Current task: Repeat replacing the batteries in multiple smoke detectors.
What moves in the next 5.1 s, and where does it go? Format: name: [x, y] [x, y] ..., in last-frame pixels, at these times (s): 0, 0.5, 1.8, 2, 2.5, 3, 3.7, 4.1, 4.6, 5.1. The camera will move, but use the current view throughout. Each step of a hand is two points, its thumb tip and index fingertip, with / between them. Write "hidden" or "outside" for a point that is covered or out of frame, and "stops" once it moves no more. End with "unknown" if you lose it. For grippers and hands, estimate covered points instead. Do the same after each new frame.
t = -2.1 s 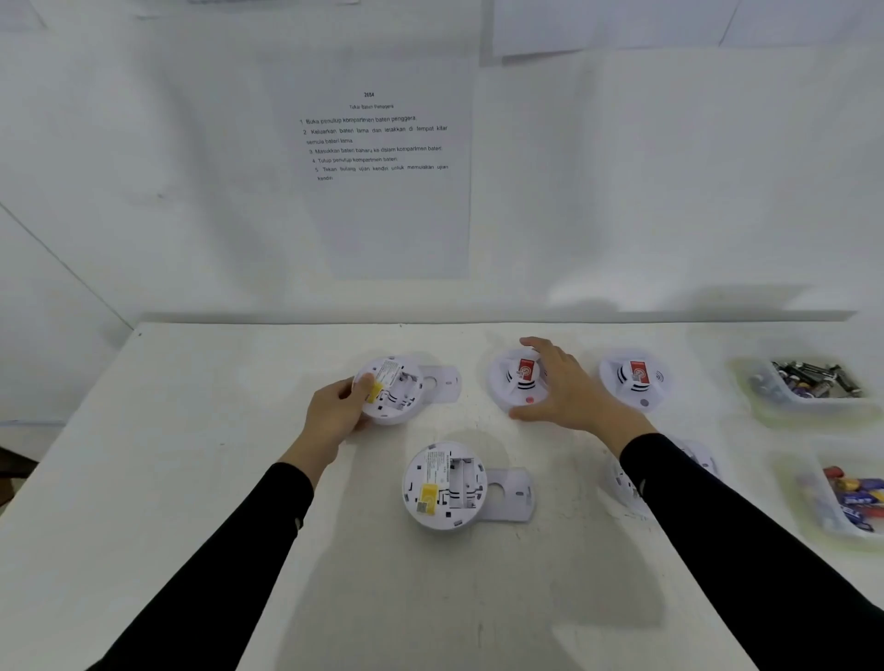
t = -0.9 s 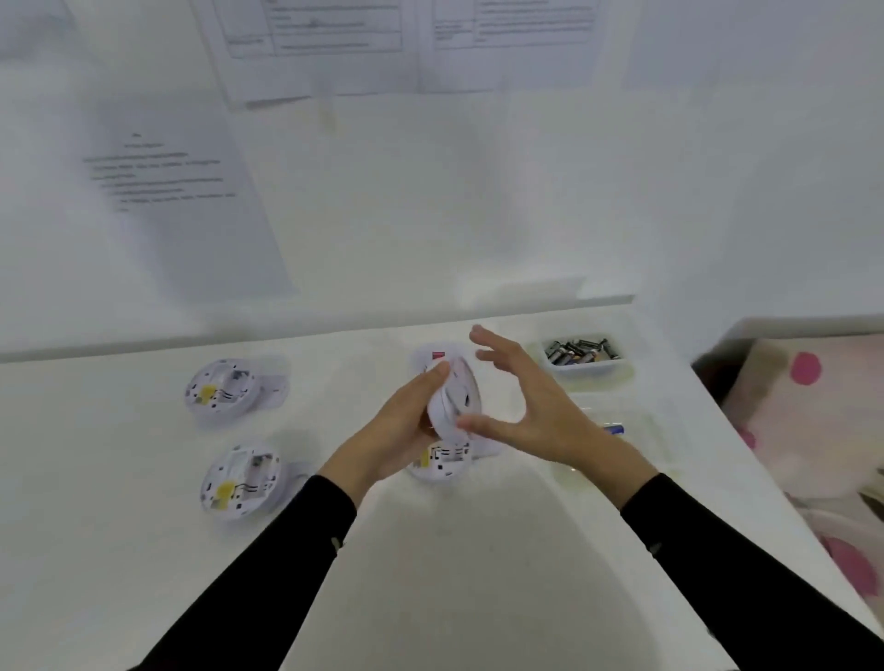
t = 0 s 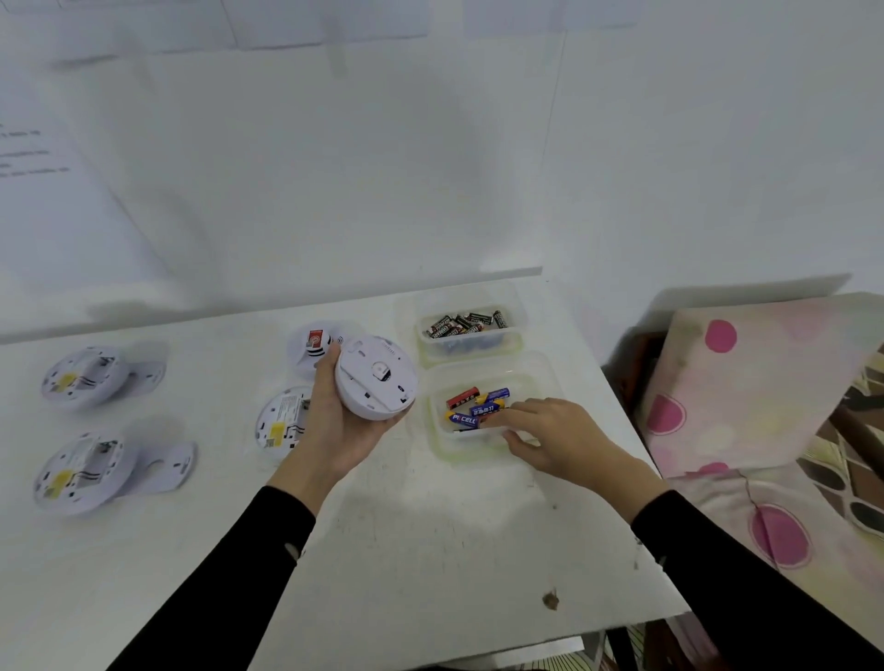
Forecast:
round white smoke detector: [376, 376] [386, 364] [397, 369] [344, 359] [323, 392] [342, 378] [364, 375] [358, 367] [368, 360] [380, 363]
white plastic mounting plate: [380, 372] [390, 359] [421, 370] [410, 433] [377, 490] stops
blue and yellow battery: hidden hidden hidden [367, 367] [348, 402] [366, 390] [388, 386] [443, 339] [453, 403] hidden
black battery: hidden hidden hidden [356, 362] [338, 395] [358, 384] [381, 380] [374, 370] [384, 364] [395, 368]
left hand: [345, 337]/[385, 343] [352, 329]/[395, 334] [364, 338]/[420, 338] [305, 335]/[359, 332] [279, 368]/[339, 359] [296, 347]/[359, 335] [326, 341]/[377, 334] [315, 336]/[363, 328] [325, 334]/[379, 325] [345, 334]/[394, 324]
right hand: [509, 433]/[485, 424] [505, 434]/[483, 422] [418, 404]/[418, 341] [413, 463]/[401, 405] [380, 512]/[386, 489] [393, 370]/[386, 367] [413, 361]/[403, 368] [449, 337]/[461, 326] [449, 360]/[451, 355] [394, 390]/[401, 339]

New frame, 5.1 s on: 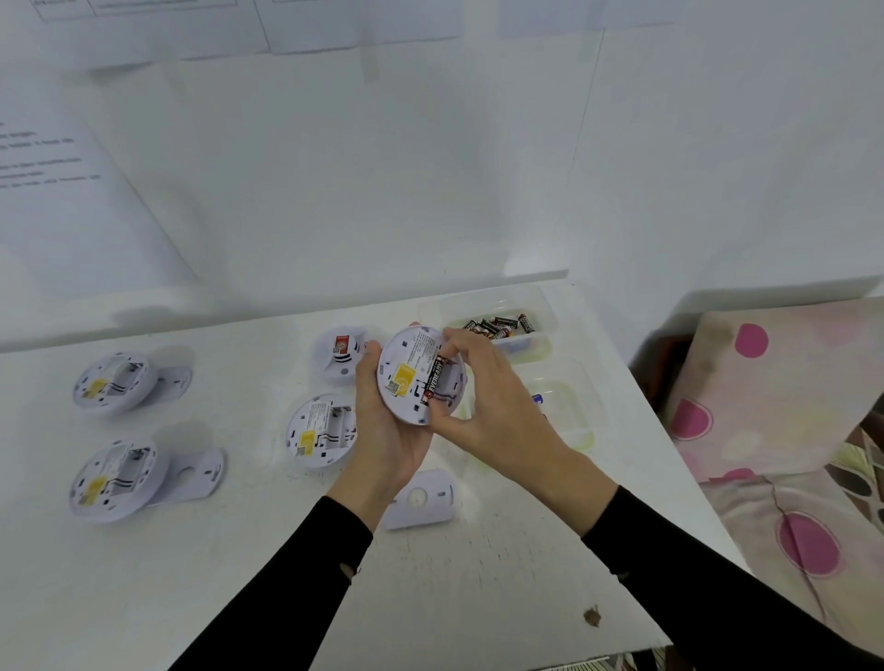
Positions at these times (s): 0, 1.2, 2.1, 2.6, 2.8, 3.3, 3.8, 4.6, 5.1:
round white smoke detector: [420, 375] [403, 380] [181, 362] [202, 359] [219, 365] [239, 361] stops
round white smoke detector: [343, 351] [343, 351] [343, 351] [343, 351] [343, 351] [338, 350] [319, 334] [440, 368] [451, 362]
white plastic mounting plate: [417, 499] [417, 499] [281, 411] [259, 366] [269, 364] [280, 370] stops
black battery: [434, 379] [489, 406] hidden hidden hidden hidden hidden hidden hidden
left hand: [382, 344]/[431, 334] [367, 351]/[411, 343] [134, 352]/[169, 344] [172, 356]/[190, 360] [191, 361]/[207, 367] [212, 357]/[226, 365] [285, 318]/[296, 310] [393, 330]/[455, 327] [409, 326]/[467, 325]
right hand: [432, 401]/[440, 349] [506, 398]/[494, 400] [280, 434]/[277, 394] [252, 384]/[257, 357] [260, 380]/[263, 347] [317, 384]/[341, 318] [309, 376]/[316, 277] [439, 394]/[447, 332] [450, 394]/[460, 329]

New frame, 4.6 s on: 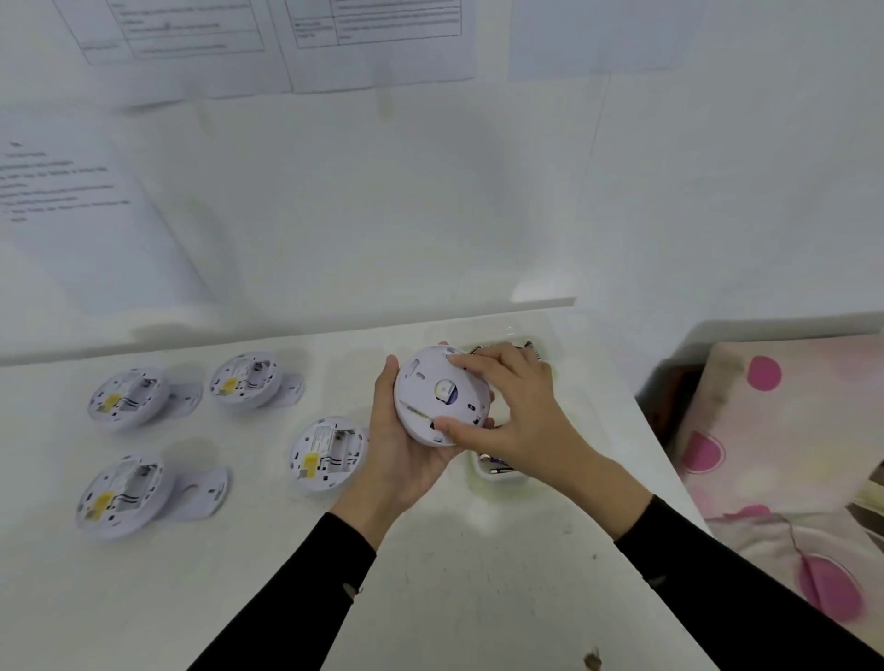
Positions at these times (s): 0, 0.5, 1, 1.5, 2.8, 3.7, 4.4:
round white smoke detector: [442, 396] [454, 391] [450, 385] [449, 390] [458, 376] [473, 384] [475, 385]
white plastic mounting plate: [446, 392] [458, 388] [454, 381] [455, 386] [461, 375] [470, 382] [470, 390]
left hand: [397, 357]/[458, 355] [413, 353]/[470, 354] [408, 349]/[460, 344] [412, 352]/[471, 355] [450, 350]/[451, 346] [499, 397]/[465, 343] [500, 386]/[454, 361]
right hand: [439, 423]/[449, 361] [450, 423]/[463, 358] [442, 411]/[445, 342] [443, 418]/[450, 350] [482, 367]/[468, 365] [511, 337]/[468, 339] [497, 354]/[474, 344]

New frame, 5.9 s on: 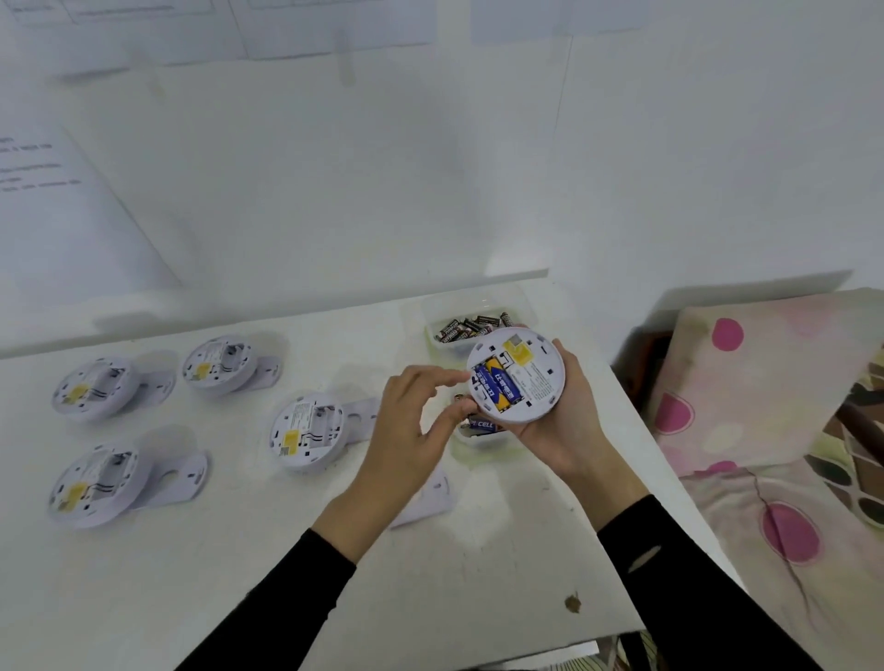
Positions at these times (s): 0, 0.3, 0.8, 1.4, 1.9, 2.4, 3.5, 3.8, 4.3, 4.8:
round white smoke detector: [515, 374] [545, 373] [532, 374] [548, 362] [576, 359] [556, 359] [576, 355] [582, 348] [509, 346] [425, 330]
blue and yellow battery: [503, 380] [531, 379] [521, 385] [507, 352] hidden hidden hidden hidden hidden hidden
blue and yellow battery: [490, 387] [516, 383] [507, 395] [520, 379] [543, 368] [528, 375] [550, 405] stops
left hand: [470, 401]/[470, 377] [517, 397]/[503, 363] [501, 360]/[506, 359] [505, 349]/[486, 341] [510, 382]/[508, 368] [527, 382]/[528, 360] [493, 358]/[505, 345] [526, 415]/[529, 416] [442, 301]/[492, 329] [398, 292]/[444, 308]
right hand: [548, 345]/[496, 342] [579, 344]/[548, 325] [569, 343]/[539, 325] [587, 336]/[560, 320] [608, 334]/[589, 312] [599, 328]/[566, 303] [618, 325]/[581, 314] [606, 328]/[577, 322] [510, 306]/[491, 311] [415, 291]/[410, 287]

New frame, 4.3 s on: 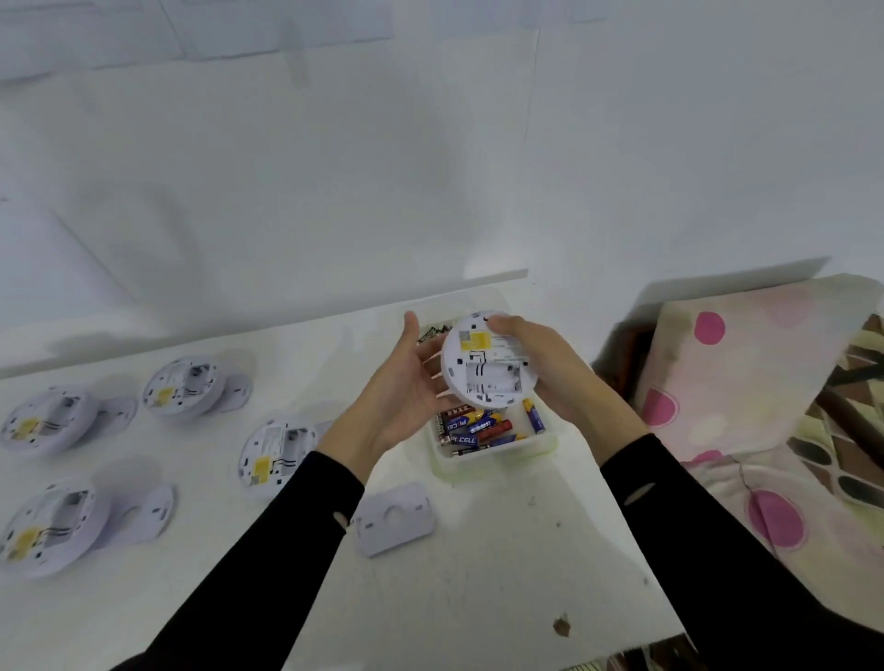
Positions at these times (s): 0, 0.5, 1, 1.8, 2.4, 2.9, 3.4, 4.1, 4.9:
round white smoke detector: [488, 361] [399, 347] [325, 336] [329, 344] [347, 339] [348, 336] [349, 341] [319, 332] [350, 325]
black battery: hidden hidden hidden hidden [365, 323] [358, 333] [360, 338] [326, 331] [362, 329]
black battery: hidden hidden hidden hidden hidden hidden hidden [458, 334] [372, 332]
left hand: [416, 315]/[471, 341] [368, 309]/[418, 323] [289, 302]/[342, 312] [296, 313]/[340, 322] [304, 319]/[354, 315] [303, 318]/[356, 313] [303, 323]/[352, 320] [282, 312]/[328, 306] [306, 309]/[347, 298]
right hand: [486, 321]/[467, 324] [386, 307]/[381, 302] [438, 315]/[432, 316] [425, 321]/[423, 318] [363, 326]/[368, 316] [329, 351]/[363, 300] [326, 352]/[382, 312] [470, 340]/[462, 336] [385, 312]/[381, 309]

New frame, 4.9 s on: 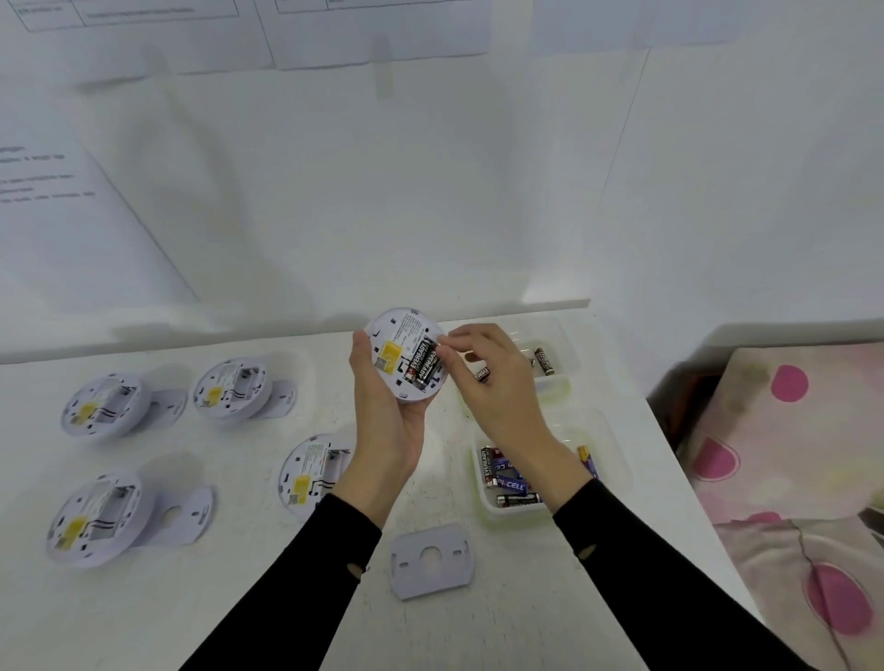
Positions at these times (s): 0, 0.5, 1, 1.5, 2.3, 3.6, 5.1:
round white smoke detector: [406, 354] [402, 354] [351, 388] [320, 443] [377, 446] [394, 420] [404, 404]
white plastic mounting plate: [431, 560] [431, 560] [424, 577] [415, 531] [378, 448] [396, 416] [407, 402]
black battery: [418, 360] [411, 361] [360, 396] [331, 451] hidden hidden hidden
black battery: [430, 365] [421, 367] [373, 403] [345, 457] hidden hidden hidden
left hand: [365, 334]/[406, 324] [356, 334]/[398, 326] [305, 366]/[347, 358] [268, 423]/[323, 407] [308, 428]/[381, 403] [353, 429]/[366, 397] [368, 404]/[392, 385]
right hand: [445, 346]/[441, 341] [444, 378]/[432, 343] [410, 588]/[395, 549] [408, 566]/[400, 508] [361, 485]/[373, 419] [427, 407]/[417, 394] [428, 407]/[423, 368]

